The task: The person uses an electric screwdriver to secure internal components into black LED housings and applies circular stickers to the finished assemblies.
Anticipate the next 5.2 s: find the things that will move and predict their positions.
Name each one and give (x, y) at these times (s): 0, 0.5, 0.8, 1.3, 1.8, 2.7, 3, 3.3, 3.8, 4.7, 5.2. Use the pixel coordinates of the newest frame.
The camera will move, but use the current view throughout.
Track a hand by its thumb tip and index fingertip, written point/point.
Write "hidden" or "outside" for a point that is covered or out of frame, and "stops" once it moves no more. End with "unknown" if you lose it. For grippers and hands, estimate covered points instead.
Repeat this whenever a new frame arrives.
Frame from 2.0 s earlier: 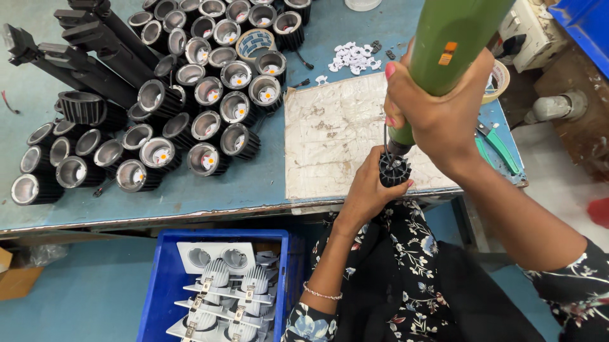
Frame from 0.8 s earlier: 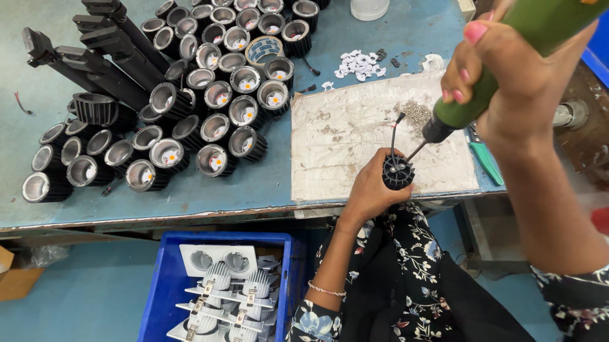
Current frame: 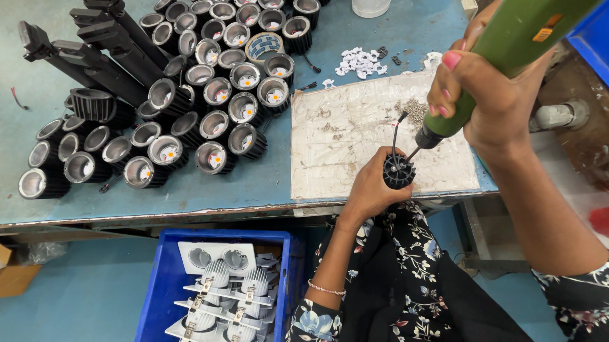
green electric screwdriver: (485, 65) (481, 64) (468, 61) (485, 61) (474, 68) (452, 75) (452, 70) (455, 68) (452, 72) (447, 67) (488, 53)
right hand: (455, 56)/(475, 49) (445, 80)/(459, 55) (427, 84)/(442, 72) (529, 35)/(470, 35) (557, 45)/(463, 52) (468, 43)/(466, 38) (426, 51)/(463, 30) (429, 46)/(463, 37) (469, 42)/(457, 49) (490, 42)/(438, 63) (573, 36)/(482, 47)

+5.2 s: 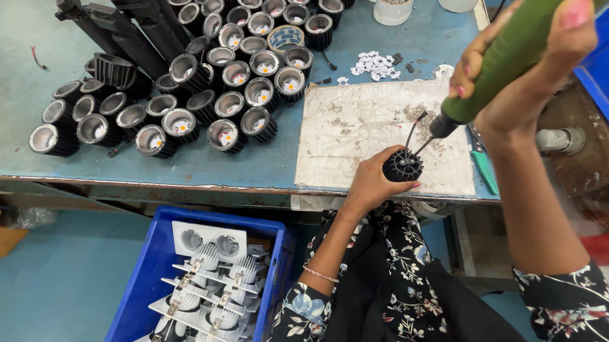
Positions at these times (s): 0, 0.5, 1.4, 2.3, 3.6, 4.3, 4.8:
green electric screwdriver: (500, 59) (496, 65) (493, 69) (476, 59) (533, 30) (547, 66) (508, 76)
black finned LED housing: (402, 167) (402, 168) (402, 166) (404, 165) (390, 161) (402, 171) (403, 172)
left hand: (418, 185)/(403, 150) (418, 186)/(403, 151) (418, 185)/(402, 149) (417, 182)/(407, 151) (409, 167)/(390, 145) (420, 190)/(407, 154) (419, 191)/(405, 154)
right hand: (574, 47)/(494, 55) (563, 51)/(492, 65) (482, 55)/(511, 34) (504, 10)/(497, 14) outside/(556, 1) outside/(541, 62) (586, 74)/(499, 77)

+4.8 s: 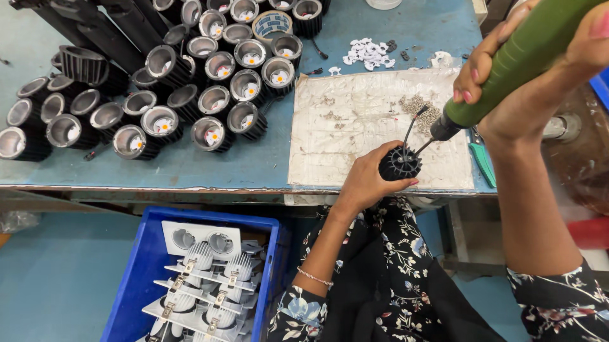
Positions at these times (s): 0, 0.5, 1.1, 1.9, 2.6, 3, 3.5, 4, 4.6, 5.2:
green electric screwdriver: (514, 63) (509, 63) (503, 63) (488, 63) (484, 82) (498, 45) (530, 60) outside outside outside
black finned LED housing: (400, 164) (401, 164) (400, 164) (400, 163) (397, 171) (388, 171) (308, 154) (205, 65) (224, 66) (208, 69)
left hand: (416, 184)/(401, 145) (418, 183)/(401, 143) (417, 183)/(400, 142) (417, 181)/(400, 142) (415, 187)/(399, 148) (405, 185)/(394, 146) (303, 146)/(305, 128) (206, 79)/(210, 45) (216, 86)/(227, 45) (295, 16)/outside
right hand: (603, 60)/(503, 64) (590, 70)/(498, 64) (586, 67)/(494, 66) (556, 54)/(480, 52) (500, 39)/(476, 56) (519, 20)/(509, 31) (501, 123)/(532, 111) (390, 135)/(403, 119) (398, 131)/(402, 124) (397, 132)/(398, 129)

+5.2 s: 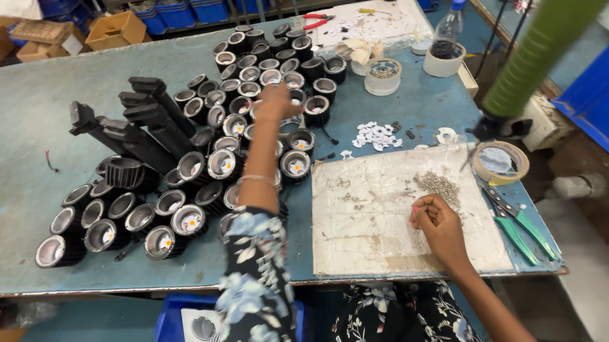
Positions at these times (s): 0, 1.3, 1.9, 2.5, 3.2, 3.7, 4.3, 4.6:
black finned LED housing: (335, 69) (385, 112) (473, 310) (466, 299) (472, 302) (474, 303) (450, 273) (455, 283)
left hand: (305, 112)/(284, 85) (387, 125)/(381, 114) outside/(464, 270) (477, 301)/(430, 267) (490, 327)/(441, 266) (496, 325)/(459, 279) (467, 300)/(436, 246) (478, 307)/(438, 255)
right hand: (417, 211)/(416, 208) (421, 202)/(420, 200) (504, 322)/(446, 267) (496, 321)/(489, 299) (479, 311)/(467, 293) (490, 295)/(479, 282) (456, 268)/(452, 256) (464, 278)/(459, 268)

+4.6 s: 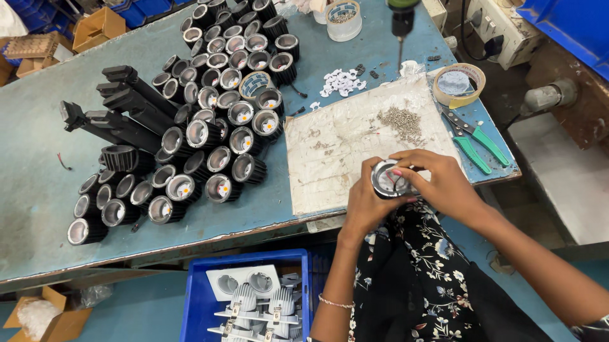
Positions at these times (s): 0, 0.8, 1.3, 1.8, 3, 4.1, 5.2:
black finned LED housing: (390, 180) (390, 184) (392, 184) (389, 164) stops
thin paste applicator stick: hidden hidden hidden hidden (458, 93) hidden (467, 79)
left hand: (415, 198)/(381, 163) (409, 199)/(392, 182) (387, 180)/(391, 177) (381, 162)/(395, 159) (385, 163)/(388, 163) stops
right hand: (398, 174)/(397, 168) (400, 182)/(398, 170) (390, 206)/(400, 162) (388, 188)/(387, 145) (469, 94)/(472, 82) (453, 80)/(447, 78) (468, 70)/(466, 73)

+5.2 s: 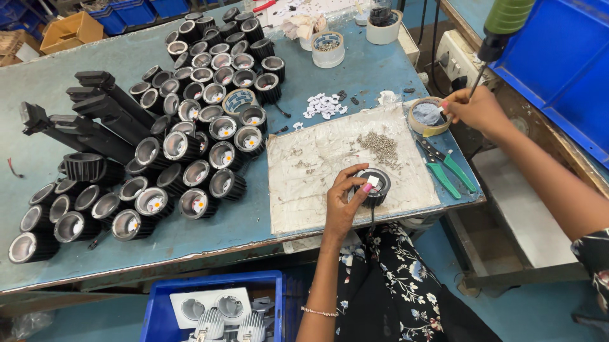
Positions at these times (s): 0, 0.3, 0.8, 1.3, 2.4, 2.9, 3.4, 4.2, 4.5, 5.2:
thin paste applicator stick: (443, 114) (439, 117) (430, 114) (412, 150) (386, 192) (388, 180) (385, 188) (393, 179) (392, 187) (404, 164)
right hand: (444, 106)/(443, 109) (449, 112)/(444, 114) (446, 111)/(441, 112) (432, 153)/(423, 149) (418, 212)/(395, 195) (403, 181)/(398, 172) (413, 203)/(395, 191) (409, 184)/(404, 176) (413, 204)/(405, 192) (422, 167)/(416, 165)

